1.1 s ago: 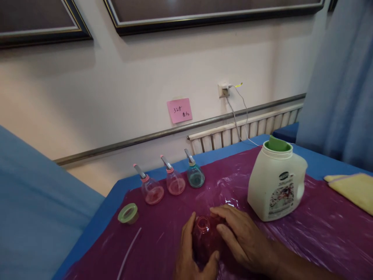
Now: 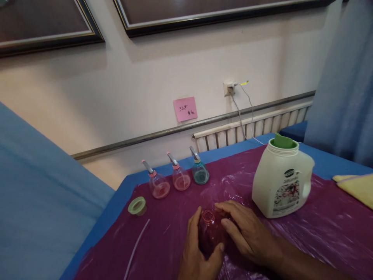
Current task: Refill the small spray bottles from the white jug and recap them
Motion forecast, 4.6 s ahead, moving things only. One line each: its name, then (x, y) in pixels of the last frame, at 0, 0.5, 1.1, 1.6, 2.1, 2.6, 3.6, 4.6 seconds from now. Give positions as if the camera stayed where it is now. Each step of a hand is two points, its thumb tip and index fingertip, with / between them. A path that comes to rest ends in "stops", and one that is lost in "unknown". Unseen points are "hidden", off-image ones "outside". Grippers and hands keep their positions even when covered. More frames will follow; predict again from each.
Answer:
left hand: (216, 244)/(199, 210) (216, 244)/(199, 211) (216, 245)/(199, 211) (216, 243)/(200, 211) (217, 244)/(199, 211) (217, 245)/(200, 211) (217, 244)/(200, 211) (208, 244)/(199, 213)

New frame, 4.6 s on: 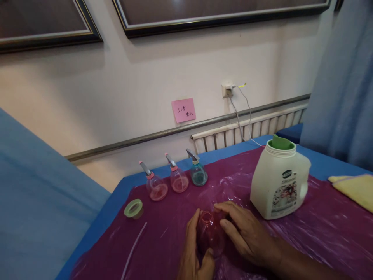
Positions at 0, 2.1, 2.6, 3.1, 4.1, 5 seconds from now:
translucent pink spray bottle body: (209, 232) (212, 225) (213, 225) (212, 227) (211, 230) (213, 232)
left hand: (207, 247)/(197, 215) (210, 241)/(199, 207) (212, 243)/(200, 208) (211, 241)/(199, 207) (216, 247)/(199, 210) (219, 252)/(200, 213)

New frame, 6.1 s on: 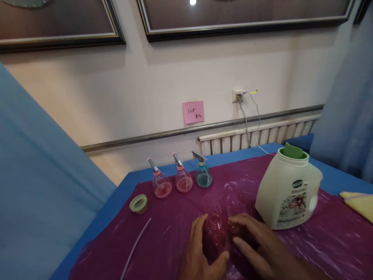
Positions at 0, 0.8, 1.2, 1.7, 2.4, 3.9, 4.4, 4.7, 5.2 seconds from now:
translucent pink spray bottle body: (214, 235) (215, 236) (215, 236) (216, 235) (219, 236) (222, 229) (223, 229) (219, 226) (223, 228)
white jug with green spout: (288, 190) (288, 190) (288, 190) (288, 190) (288, 190) (288, 190) (295, 186) (295, 187) (296, 190)
left hand: (217, 255)/(208, 217) (219, 256)/(208, 218) (219, 254)/(206, 215) (220, 254)/(208, 216) (222, 255)/(207, 215) (228, 247)/(212, 210) stops
right hand: (236, 241)/(228, 223) (236, 242)/(228, 223) (234, 243)/(226, 223) (233, 235)/(226, 230) (235, 235)/(228, 229) (319, 185)/(319, 171) (305, 184)/(301, 178) unknown

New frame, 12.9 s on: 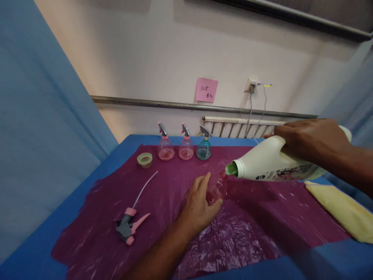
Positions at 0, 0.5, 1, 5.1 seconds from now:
grey and pink spray head with tube: (127, 225) (127, 225) (127, 225) (215, 165)

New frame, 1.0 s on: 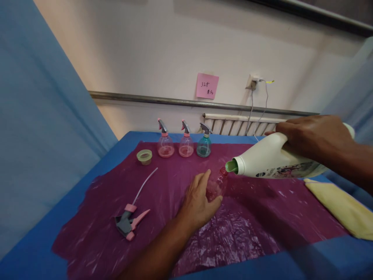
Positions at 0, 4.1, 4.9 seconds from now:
grey and pink spray head with tube: (126, 221) (215, 161) (261, 138)
left hand: (219, 197)/(211, 170) (215, 193)/(204, 170) (215, 196)/(204, 171)
right hand: (274, 135)/(277, 135) (214, 157)/(205, 146) (241, 143)/(243, 132)

